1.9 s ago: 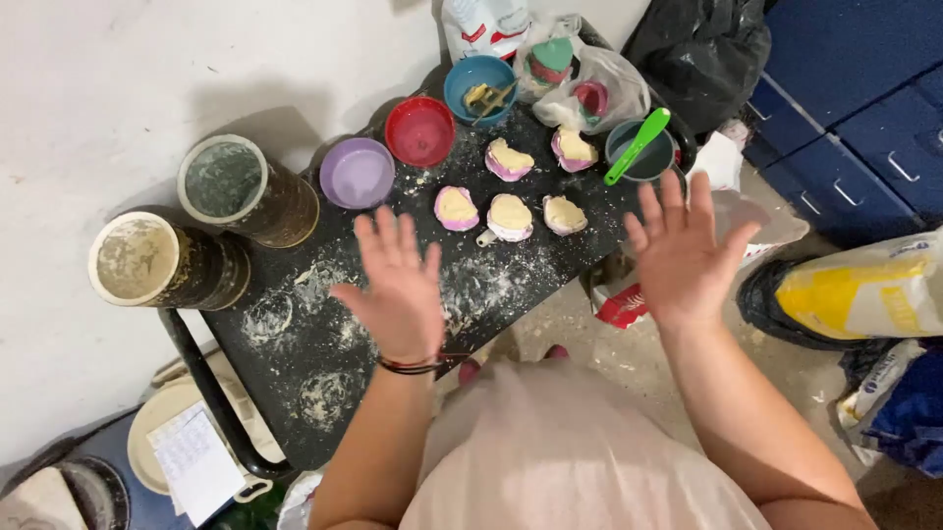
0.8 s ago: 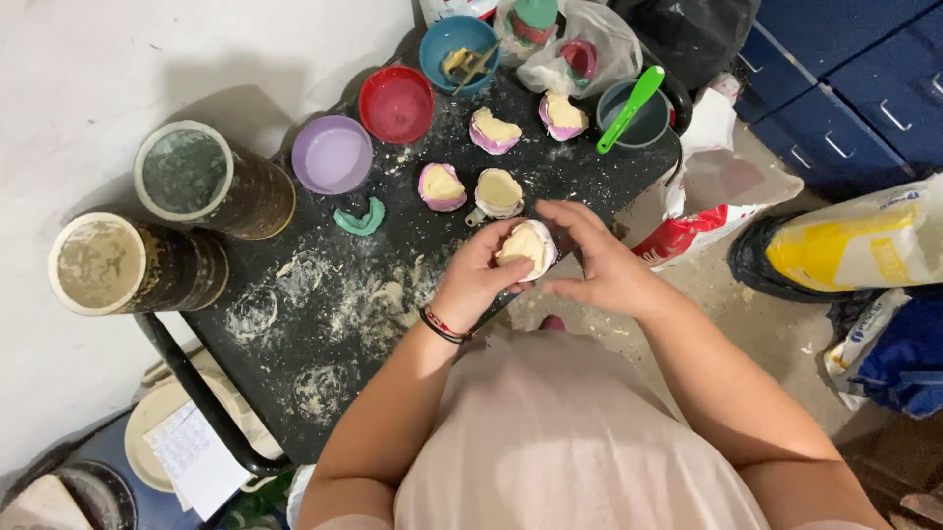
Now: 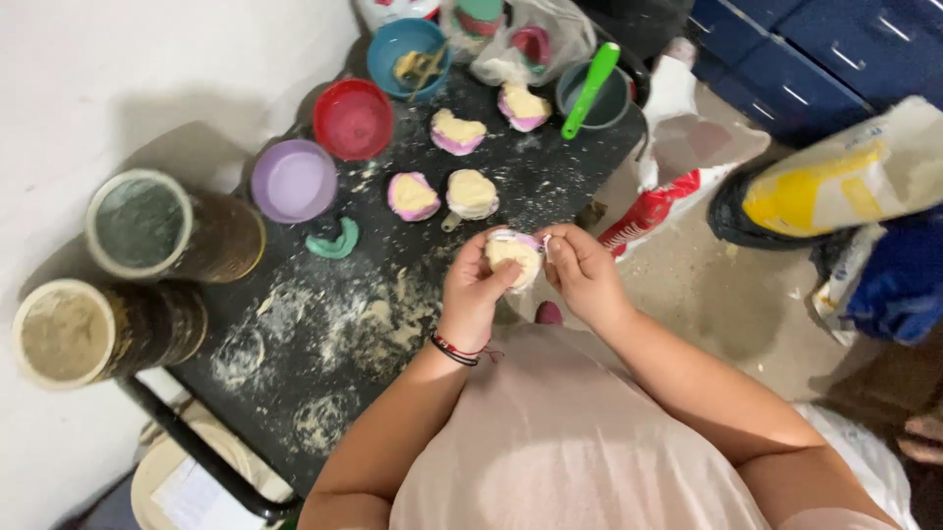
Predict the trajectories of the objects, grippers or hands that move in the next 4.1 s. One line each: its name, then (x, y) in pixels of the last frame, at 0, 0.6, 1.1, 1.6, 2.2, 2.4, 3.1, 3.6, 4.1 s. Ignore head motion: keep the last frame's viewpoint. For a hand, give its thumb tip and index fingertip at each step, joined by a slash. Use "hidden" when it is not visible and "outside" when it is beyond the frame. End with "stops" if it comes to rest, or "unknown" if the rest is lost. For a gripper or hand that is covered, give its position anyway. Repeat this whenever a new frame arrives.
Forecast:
small cream plaster dental cast: (511, 261) (592, 198) (646, 175) (569, 223) (517, 233) (499, 228) (489, 214) (599, 204) (818, 85)
small pink dental impression mold: (519, 244) (585, 200) (642, 184) (593, 203) (541, 222) (525, 228) (531, 189) (534, 181) (534, 181)
left hand: (522, 264)/(505, 228) (585, 225)/(555, 189) (626, 195)/(615, 155) (580, 234)/(553, 192) (540, 236)/(513, 204) (521, 228)/(490, 210) (473, 195)/(503, 185) (574, 138)/(595, 194) (826, 98)/(796, 94)
right hand: (554, 239)/(536, 243) (710, 165)/(720, 154) (626, 163)/(596, 177) (562, 184)/(566, 229) (519, 204)/(523, 231) (520, 195)/(523, 236) (554, 175)/(560, 158) (599, 198)/(586, 197) (818, 89)/(806, 109)

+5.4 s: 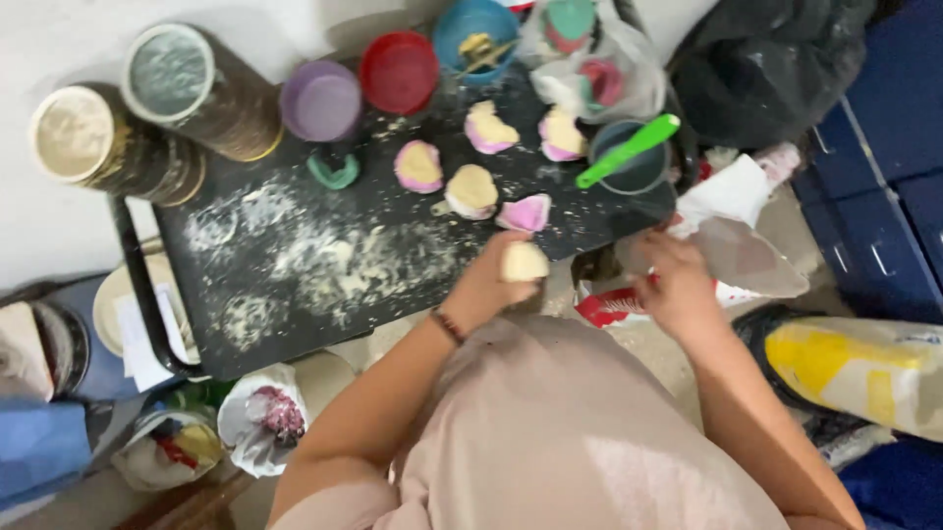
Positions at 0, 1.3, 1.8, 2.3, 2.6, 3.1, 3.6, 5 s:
small cream plaster dental cast: (523, 262) (359, 270) stops
large round cream plaster dental cast: (471, 188) (451, 222) (465, 239) (467, 244) (475, 241) (483, 240) (484, 250) (421, 252)
pink impression mold with metal handle: (471, 199) (460, 213) (469, 226) (466, 226) (471, 224) (481, 224) (473, 235) (490, 205)
left hand: (538, 283)/(526, 230) (450, 231)/(444, 209) (465, 261)/(458, 211) (462, 258)/(455, 214) (473, 252)/(463, 212) (477, 246)/(468, 213) (491, 245)/(488, 217) (405, 255)/(403, 226)
right hand: (634, 277)/(636, 241) (484, 226)/(477, 211) (458, 242)/(473, 226) (490, 218)/(489, 236) (489, 217)/(492, 218) (709, 284)/(738, 278) (490, 239)/(476, 222) (516, 185)/(507, 189)

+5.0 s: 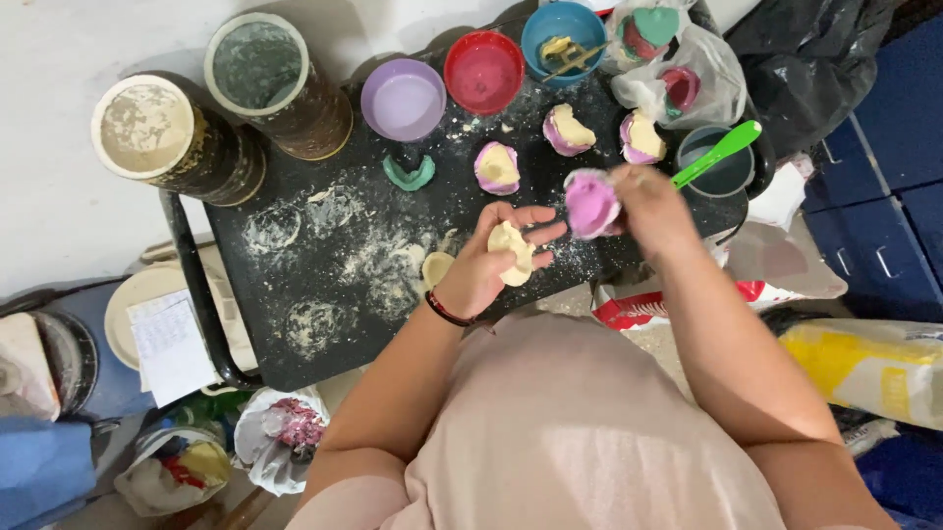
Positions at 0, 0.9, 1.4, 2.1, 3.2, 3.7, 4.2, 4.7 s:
large round cream plaster dental cast: (510, 252) (568, 248) (616, 248) (653, 237) (653, 261) (646, 258) (664, 272) (675, 292)
pink impression mold with metal handle: (589, 203) hidden hidden (529, 240) stops
left hand: (517, 253)/(512, 224) (577, 241)/(589, 211) (631, 238)/(628, 219) (661, 220)/(673, 200) (657, 254)/(675, 232) (650, 248)/(664, 226) (674, 270)/(692, 246) (686, 294)/(704, 277)
right hand: (619, 183)/(604, 187) (584, 250)/(575, 287) (621, 261)/(615, 294) (653, 279)/(640, 297) (656, 272)/(650, 309) (647, 304)/(639, 315) (691, 280)/(674, 313) (697, 300)/(679, 326)

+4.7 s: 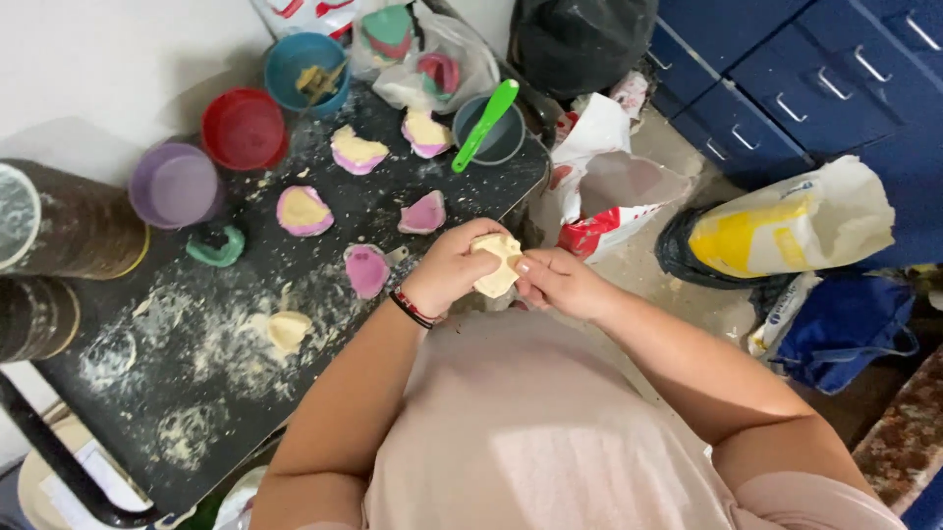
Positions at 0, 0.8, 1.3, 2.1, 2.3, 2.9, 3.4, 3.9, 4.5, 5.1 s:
small cream plaster dental cast: (287, 330) (287, 330) (286, 349) (283, 381) (313, 498) outside outside outside outside outside
large round cream plaster dental cast: (495, 264) (455, 237) (268, 353) outside outside outside outside outside outside outside
left hand: (496, 263)/(511, 240) (467, 257)/(449, 214) (268, 355)/(256, 331) outside outside outside outside outside outside outside
right hand: (518, 262)/(517, 291) (575, 190)/(573, 184) (414, 280)/(402, 281) (295, 375)/(271, 358) (334, 485)/(292, 475) outside outside outside outside outside

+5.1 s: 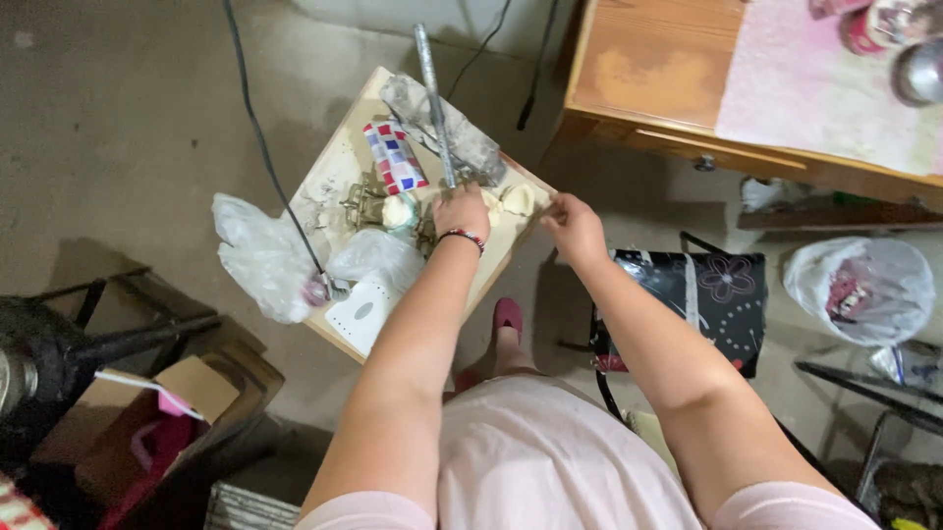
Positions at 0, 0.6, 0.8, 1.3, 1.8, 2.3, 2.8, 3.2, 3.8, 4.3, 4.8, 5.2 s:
large round cream plaster dental cast: (488, 202) (500, 249) (500, 249) hidden hidden hidden hidden hidden hidden hidden hidden hidden
left hand: (484, 208)/(474, 191) (701, 516)/(711, 486) outside outside outside outside outside outside outside outside outside outside
right hand: (545, 219)/(552, 200) outside outside outside outside outside outside outside outside outside outside outside

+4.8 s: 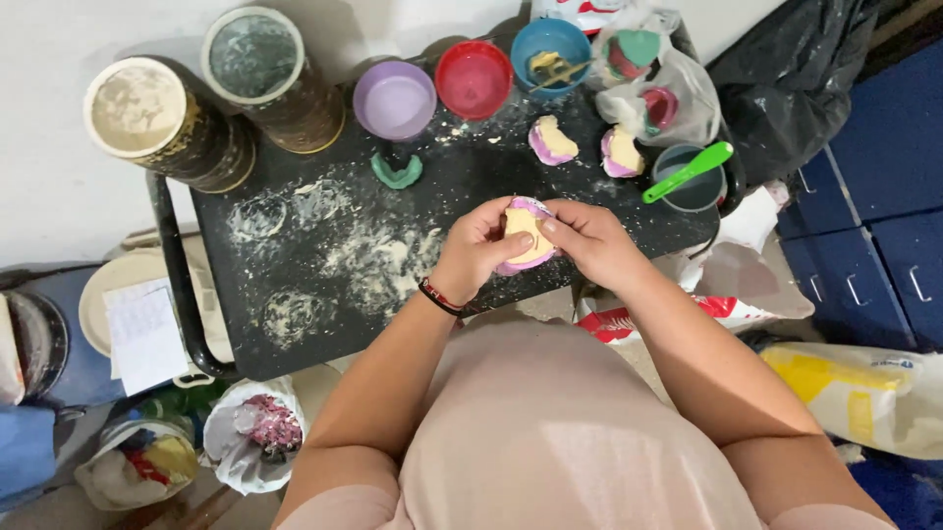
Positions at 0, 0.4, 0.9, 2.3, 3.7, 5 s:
half-round cream plaster dental cast: (525, 234) (505, 232) (510, 238) (525, 235) (451, 217) (546, 218)
rounded pink dental impression mold: (526, 238) (505, 240) (510, 242) (541, 239) (545, 217) hidden
left hand: (536, 242)/(529, 200) (521, 239)/(512, 202) (522, 246)/(516, 212) (552, 265)/(531, 201) (440, 210)/(464, 177) (556, 229)/(549, 203)
right hand: (544, 220)/(530, 221) (532, 216)/(514, 215) (535, 224)/(526, 219) (554, 222)/(538, 238) (581, 196)/(562, 196) (577, 241)/(562, 272)

